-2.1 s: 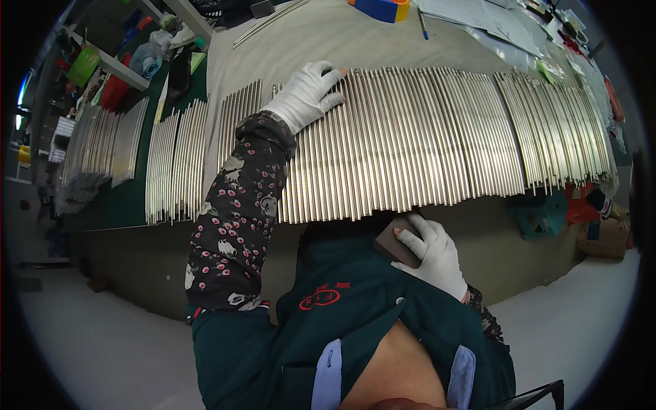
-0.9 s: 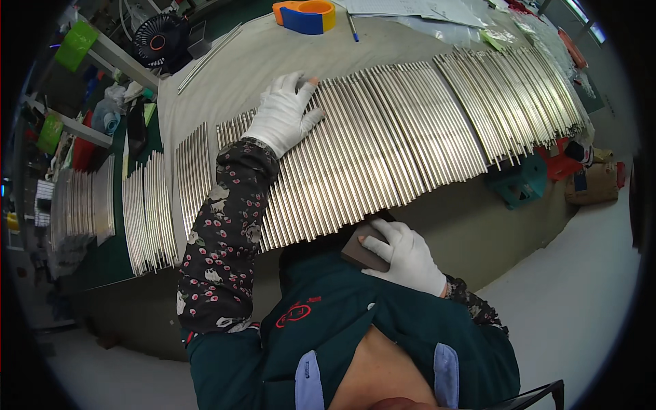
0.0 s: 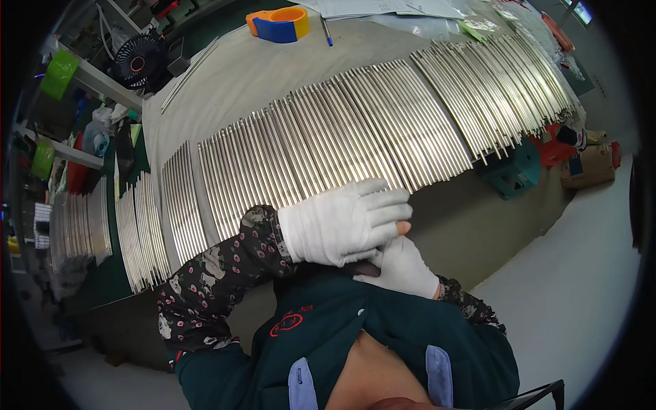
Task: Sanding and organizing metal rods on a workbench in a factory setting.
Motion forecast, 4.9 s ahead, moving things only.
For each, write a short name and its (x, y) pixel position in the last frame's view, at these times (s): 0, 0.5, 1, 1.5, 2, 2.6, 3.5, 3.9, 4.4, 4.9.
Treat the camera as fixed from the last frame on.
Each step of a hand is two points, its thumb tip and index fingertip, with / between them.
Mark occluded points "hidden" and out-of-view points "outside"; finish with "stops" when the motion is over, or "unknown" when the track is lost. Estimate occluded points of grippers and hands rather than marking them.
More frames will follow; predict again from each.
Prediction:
brown sanding block: (366, 266) (416, 250) (395, 151) (351, 60) (370, 67) stops
bunch of metal rods: (275, 169) (275, 169) (275, 169) (275, 169) (274, 184) (287, 187) (292, 207) (290, 202) (295, 198) (222, 101)
left hand: (374, 254)/(407, 219) (348, 278)/(385, 243) (315, 260)/(320, 203) (280, 230)/(260, 170) (253, 150)/(234, 121) (259, 142)/(242, 119) (243, 267)/(269, 233) (283, 239)/(317, 230) (329, 198)/(333, 138) (245, 97)/(230, 64)
right hand: (357, 280)/(359, 251) (423, 278)/(410, 241) (410, 193)/(392, 134) (352, 78)/(356, 50) (271, 140)/(276, 99) (264, 148)/(271, 106) (384, 225)/(386, 248) (330, 254)/(313, 239) (312, 145)/(311, 197) (249, 171)/(248, 143)

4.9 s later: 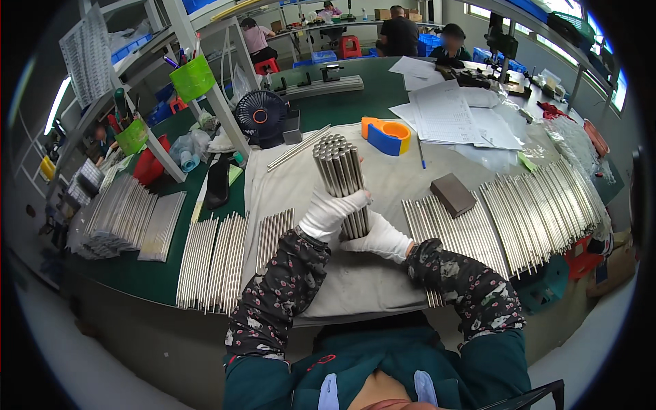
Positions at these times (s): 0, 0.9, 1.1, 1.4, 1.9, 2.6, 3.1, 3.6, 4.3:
bunch of metal rods: (343, 190) (351, 269) (350, 268) (347, 267) (347, 266) (351, 263) (355, 262) (356, 259) (366, 260)
bunch of metal rods: (453, 234) (453, 234) (453, 234) (453, 234) (453, 234) (453, 234) (453, 234) (453, 234) (454, 247)
left hand: (368, 196)/(358, 162) (357, 238)/(349, 214) (351, 266)/(337, 229) (355, 300)/(366, 262) (353, 318)/(356, 262) (367, 329)/(371, 271) (355, 356)/(359, 302) (357, 339)/(360, 284) (415, 243)/(425, 235)
right hand: (341, 251)/(343, 228) (369, 291)/(394, 285) (386, 293)/(398, 277) (390, 313)/(395, 282) (382, 331)/(392, 285) (382, 334)/(388, 288) (370, 335)/(370, 292) (382, 334)/(384, 289) (448, 219)/(462, 188)

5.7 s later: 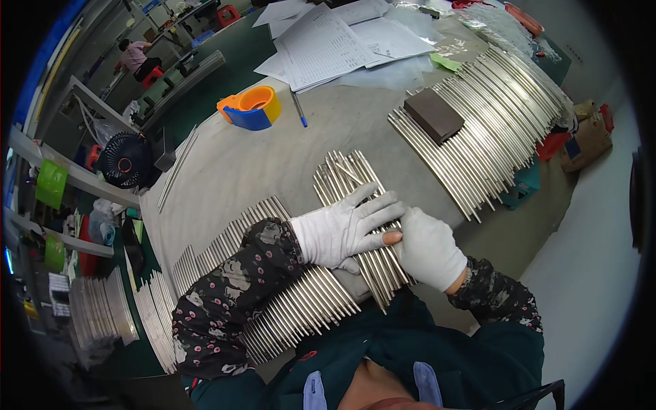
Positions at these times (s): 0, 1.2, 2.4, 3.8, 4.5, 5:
bunch of metal rods: (364, 228) (344, 168) (347, 242) (370, 224) (380, 225) (375, 227)
left hand: (351, 274)/(405, 233) (388, 191)/(373, 133) (374, 248)/(370, 209) (396, 250)/(405, 196) (395, 239)/(403, 187) (391, 218)/(389, 171)
right hand: (396, 233)/(405, 226) (385, 196)/(377, 167) (377, 256)/(404, 240) (413, 200)/(410, 182) (459, 231)/(457, 220) (435, 258)/(433, 256)

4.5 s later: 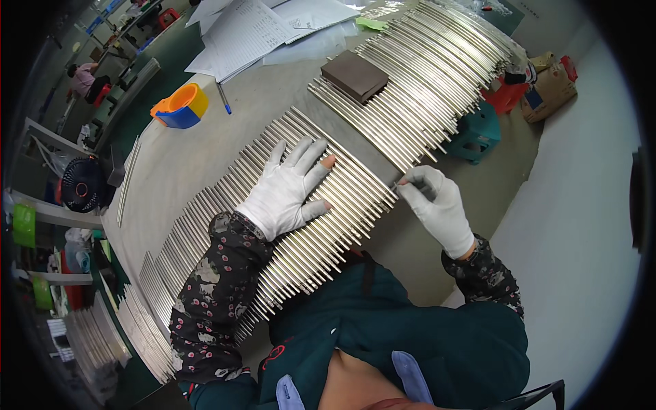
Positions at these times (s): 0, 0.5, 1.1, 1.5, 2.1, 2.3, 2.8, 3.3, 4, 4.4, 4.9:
brown sanding block: (355, 76) (355, 76) (355, 76) (355, 76) (386, 91) (409, 126) (441, 179) (431, 182) (404, 202) (448, 171) (437, 176)
left hand: (333, 209)/(334, 155) (326, 188)/(319, 142) (333, 179)/(325, 134) (356, 191)/(363, 151) (359, 181)/(362, 154) (379, 182)/(376, 164) (385, 179)/(380, 170) (388, 172)/(378, 170) (382, 177)/(376, 171) (382, 180)/(377, 172) (376, 170)/(373, 159)
right hand: (401, 190)/(397, 179) (382, 223)/(380, 221) (370, 244)/(371, 244) (377, 106)/(386, 82) (388, 112)/(393, 75) (407, 150)/(417, 110) (430, 201)/(444, 165) (423, 210)/(426, 176) (411, 220)/(412, 185) (441, 192)/(450, 159) (419, 208)/(425, 175)

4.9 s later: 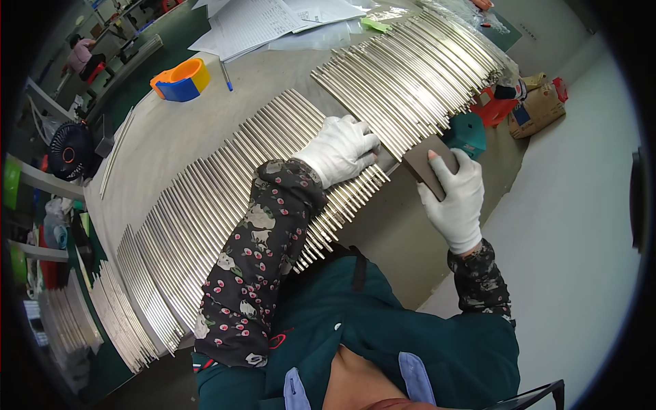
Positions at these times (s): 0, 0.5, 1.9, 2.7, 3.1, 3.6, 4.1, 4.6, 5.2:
brown sanding block: (430, 166) (418, 169) (419, 194) (375, 217) (412, 178) (384, 198) (378, 204) (368, 219) (373, 197)
left hand: (371, 159)/(368, 149) (372, 159)/(364, 148) (356, 161)/(360, 130) (358, 168)/(353, 134) (355, 170)/(351, 134) (357, 170)/(350, 134) stops
right hand: (411, 197)/(419, 163) (397, 205)/(403, 171) (411, 215)/(420, 182) (385, 229)/(390, 192) (395, 211)/(401, 177) (387, 217)/(391, 183) (385, 221)/(381, 189) (383, 229)/(385, 192) (377, 227)/(380, 192)

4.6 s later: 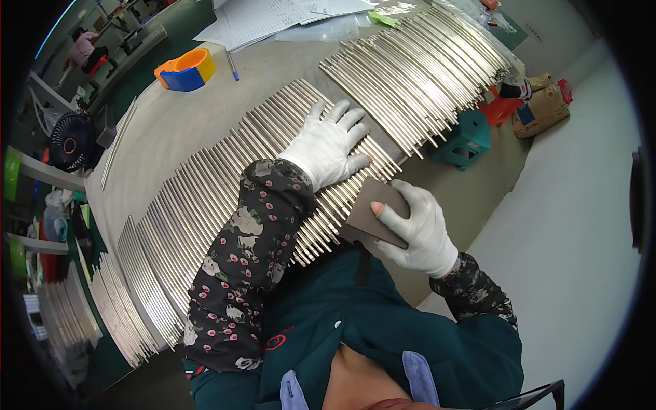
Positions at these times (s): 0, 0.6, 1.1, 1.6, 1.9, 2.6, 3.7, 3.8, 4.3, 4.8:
brown sanding block: (377, 212) (383, 190) (424, 217) (412, 214) (408, 202) (394, 188) (398, 192) (449, 163) (412, 186) (435, 192)
right hand: (392, 222)/(395, 185) (385, 220)/(391, 184) (418, 235)/(421, 200) (414, 237)/(417, 201) (397, 228)/(400, 192) (398, 213)/(399, 179) (396, 218)/(401, 186) (429, 185)/(441, 154) (412, 213)/(419, 176) (433, 214)/(440, 181)

